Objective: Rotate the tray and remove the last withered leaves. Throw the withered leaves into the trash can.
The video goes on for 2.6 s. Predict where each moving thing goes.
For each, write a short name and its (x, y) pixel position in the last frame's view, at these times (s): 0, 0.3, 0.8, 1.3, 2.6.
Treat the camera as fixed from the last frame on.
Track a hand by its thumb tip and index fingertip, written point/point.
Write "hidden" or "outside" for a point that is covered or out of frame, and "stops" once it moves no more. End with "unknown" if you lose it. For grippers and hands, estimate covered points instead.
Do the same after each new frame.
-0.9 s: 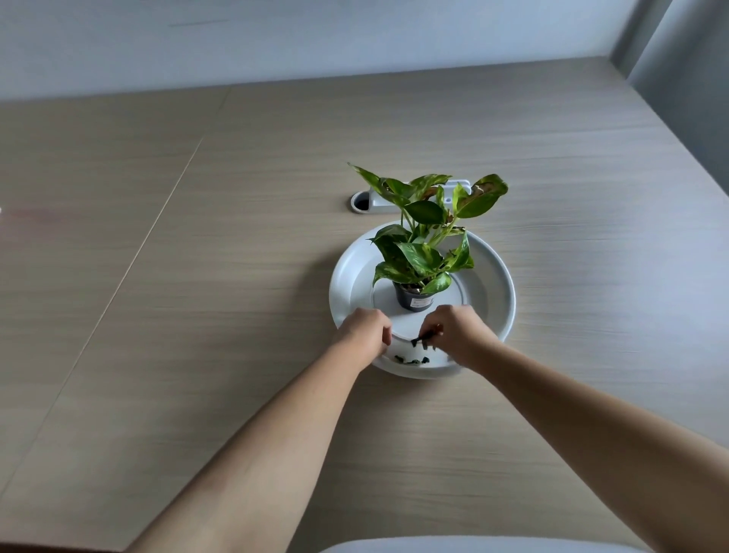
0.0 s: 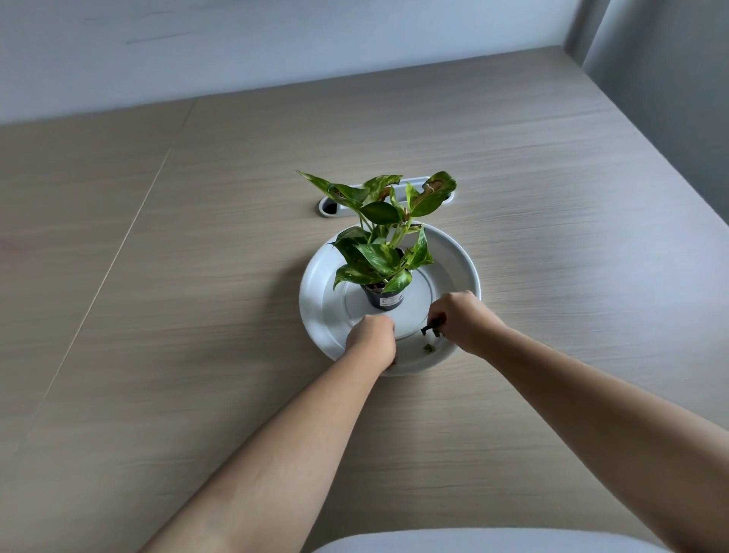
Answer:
dark withered leaf bunch: (433, 326) (424, 336) (417, 350) (435, 315) outside
small withered leaf scraps: hidden hidden (353, 346) (368, 348) hidden
left hand: (374, 348)/(387, 345) (381, 347)/(391, 345) (360, 336)/(357, 331) (374, 337)/(369, 331) outside
right hand: (449, 323)/(430, 323) (439, 332)/(422, 335) (431, 339)/(417, 346) (436, 327)/(437, 317) outside

